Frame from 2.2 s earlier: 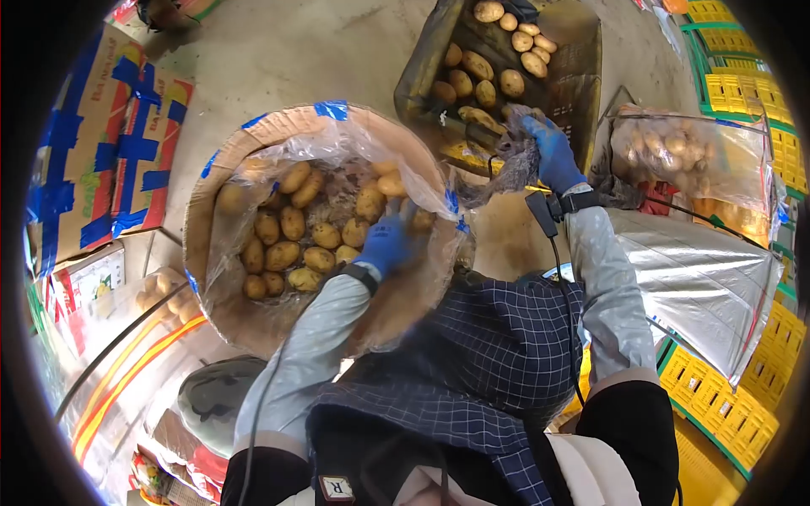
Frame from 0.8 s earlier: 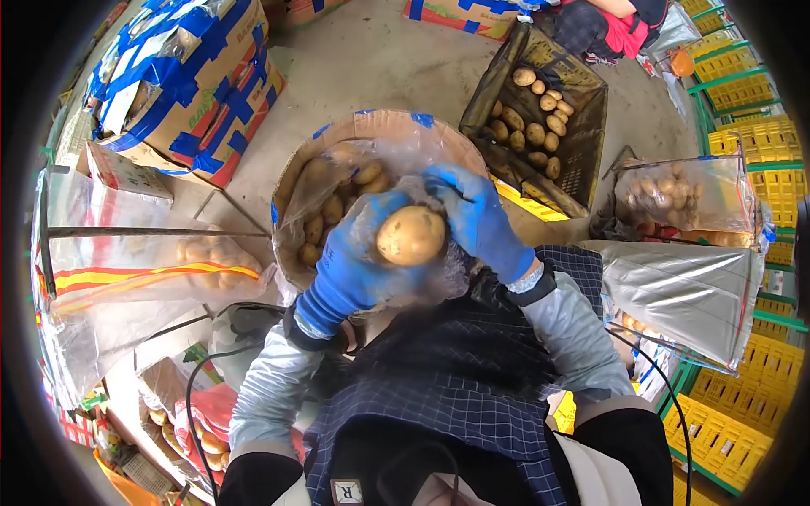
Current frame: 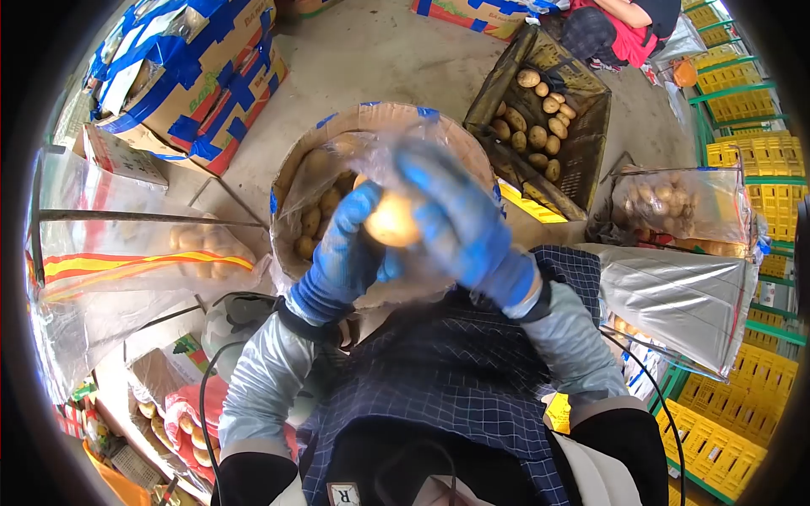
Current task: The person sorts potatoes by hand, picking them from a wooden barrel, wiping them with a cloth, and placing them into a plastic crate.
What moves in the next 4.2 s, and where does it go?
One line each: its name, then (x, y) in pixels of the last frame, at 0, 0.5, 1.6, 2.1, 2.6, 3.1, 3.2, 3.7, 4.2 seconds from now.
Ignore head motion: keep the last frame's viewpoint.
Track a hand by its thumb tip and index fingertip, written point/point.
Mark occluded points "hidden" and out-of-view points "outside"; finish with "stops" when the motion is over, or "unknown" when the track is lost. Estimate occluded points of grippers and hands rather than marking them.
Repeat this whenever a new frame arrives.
purple-grey wiping cloth: (424, 247) (501, 194) (440, 177) (394, 231) (471, 273) (488, 227) (504, 199) (537, 184) (545, 182)
round yellow potato with dirt spots: (394, 218) (486, 139) hidden hidden hidden hidden hidden hidden hidden
large round yellow potato: hidden hidden hidden (430, 194) (458, 169) (418, 183) (426, 159) (541, 135) hidden
left hand: (357, 181)/(403, 191) (439, 150)/(449, 166) (396, 199)/(440, 196) (404, 205)/(430, 198) (430, 221)/(426, 168) (415, 191)/(417, 156) (424, 167)/(424, 148) (457, 144)/(460, 147) (455, 192)/(449, 179)
right hand: (436, 195)/(422, 157) (497, 136)/(483, 115) (463, 246)/(434, 213) (458, 257)/(431, 230) (507, 162)/(469, 149) (474, 193)/(465, 152) (505, 160)/(502, 116) (546, 125)/(546, 115) (546, 145)/(545, 145)

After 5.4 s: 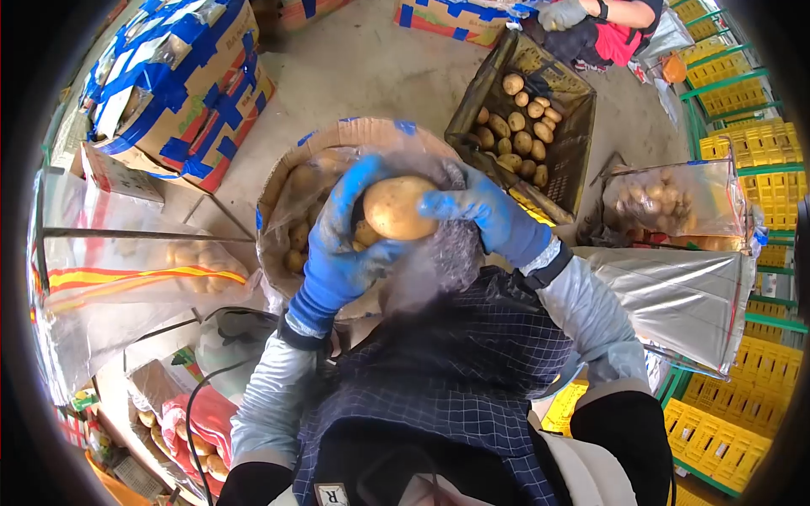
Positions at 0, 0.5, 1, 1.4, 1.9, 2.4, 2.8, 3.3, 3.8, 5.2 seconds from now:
purple-grey wiping cloth: (445, 253) (396, 169) (480, 186) (504, 184) (505, 175) (491, 163) (401, 295) (388, 287) (406, 263) (412, 233)
oval golden potato: (401, 207) (442, 161) (468, 133) (515, 165) hidden hidden hidden hidden hidden hidden
oblong blemished potato: hidden hidden hidden hidden (415, 181) (390, 185) (353, 251) (347, 252) (355, 237) (331, 224)
left hand: (406, 240)/(369, 166) (419, 207)/(419, 168) (432, 143)/(449, 146) (427, 193)/(415, 184) (428, 174)/(429, 178) (348, 166)/(399, 163) (321, 236)/(355, 221) (322, 226)/(361, 234) (323, 217)/(367, 219) (300, 212)/(348, 204)
right hand: (425, 186)/(402, 162) (421, 179)/(406, 161) (467, 147)/(472, 112) (520, 159)/(526, 156) (532, 149)/(530, 148) (497, 135)/(487, 118) (373, 292)/(362, 218) (365, 258)/(359, 216) (397, 206)/(397, 180) (403, 214)/(398, 181)

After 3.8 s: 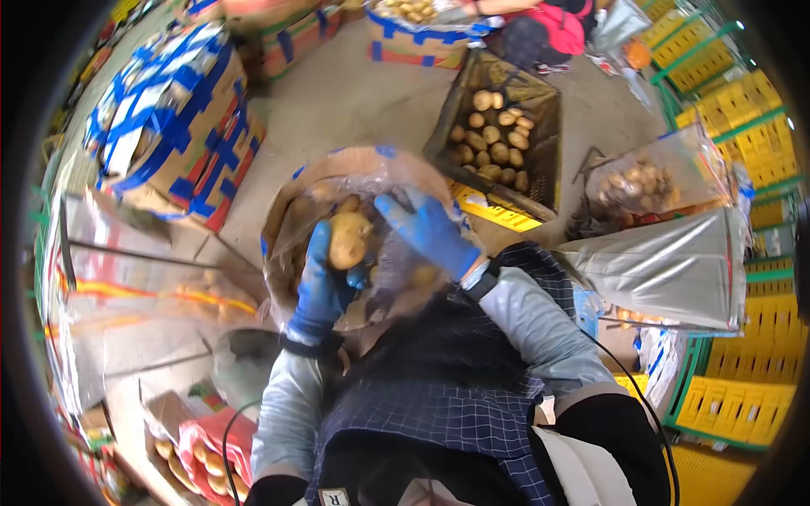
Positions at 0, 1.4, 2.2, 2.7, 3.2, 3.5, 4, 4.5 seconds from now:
purple-grey wiping cloth: (395, 259) (400, 239) (427, 237) (448, 199) (439, 205) (345, 217) (407, 251) (388, 238)
oblong blemished potato: (348, 240) (327, 231) hidden hidden hidden hidden hidden hidden
long yellow potato: hidden hidden hidden hidden (346, 224) (353, 222) (375, 218) (359, 237)
left hand: (319, 225)/(356, 224) (301, 223)/(340, 214) (305, 235)/(302, 226) (336, 279)/(327, 263) (352, 238)/(348, 225) (380, 252)/(369, 215) (384, 256)/(355, 194) (371, 246)/(349, 196)
right hand: (381, 210)/(379, 190) (390, 223)/(383, 195) (418, 191)/(409, 175) (453, 168)/(444, 162) (437, 172)/(437, 159) (383, 214)/(364, 198) (398, 203)/(393, 180) (381, 197)/(369, 184)

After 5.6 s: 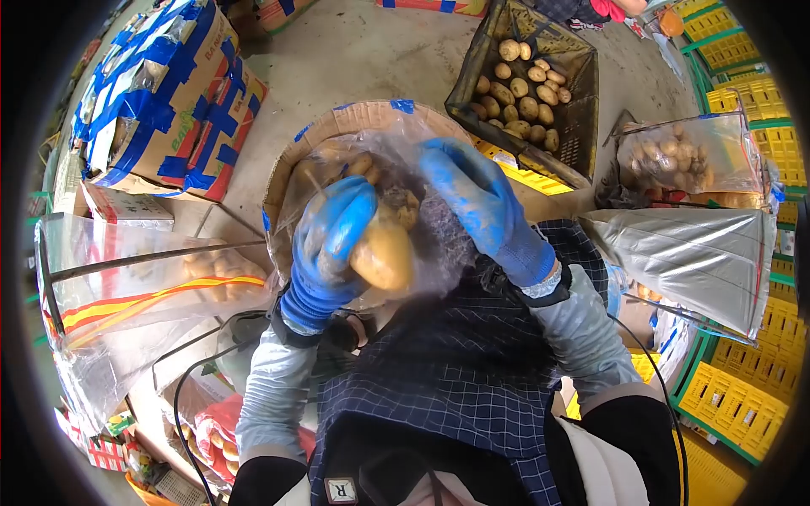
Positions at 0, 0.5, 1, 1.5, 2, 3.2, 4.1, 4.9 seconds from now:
purple-grey wiping cloth: (442, 234) (417, 239) (332, 185) (366, 195) (502, 168) (366, 171) (319, 198) (414, 248)
long yellow potato: (382, 253) (383, 210) (346, 241) (324, 214) (511, 102) hidden hidden hidden
smooth golden-brown potato: hidden hidden hidden hidden hidden (357, 229) (353, 233) (379, 221)
left hand: (388, 244)/(376, 191) (397, 246)/(357, 172) (329, 207)/(343, 174) (308, 190)/(331, 174) (364, 219)/(356, 211) (356, 243)/(369, 196) (336, 211)/(360, 194) (376, 229)/(377, 199)
right hand: (416, 182)/(411, 155) (415, 176)/(402, 136) (349, 230)/(336, 180) (363, 212)/(353, 176) (514, 100)/(503, 103) (430, 205)/(408, 153) (361, 240)/(339, 193) (383, 176)/(380, 157)

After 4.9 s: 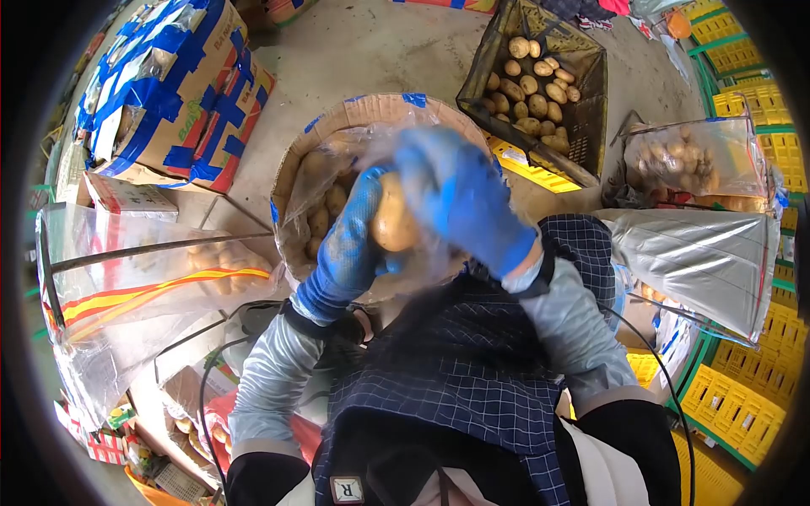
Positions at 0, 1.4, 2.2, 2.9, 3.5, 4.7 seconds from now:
purple-grey wiping cloth: (433, 240) (528, 159) (329, 232) (419, 141) (418, 229) (429, 261)
large cracked yellow potato: hidden (385, 246) (378, 176) (352, 198) (350, 212) (359, 179)
left hand: (392, 221)/(392, 190) (393, 252)/(378, 245) (354, 215)/(370, 187) (343, 206)/(365, 184) (310, 185)/(381, 186) (387, 222)/(370, 158)
right hand: (403, 167)/(400, 147) (551, 129)/(546, 126) (404, 236)/(359, 206) (425, 156)/(404, 117) (416, 179)/(408, 150) (404, 172)/(379, 168)

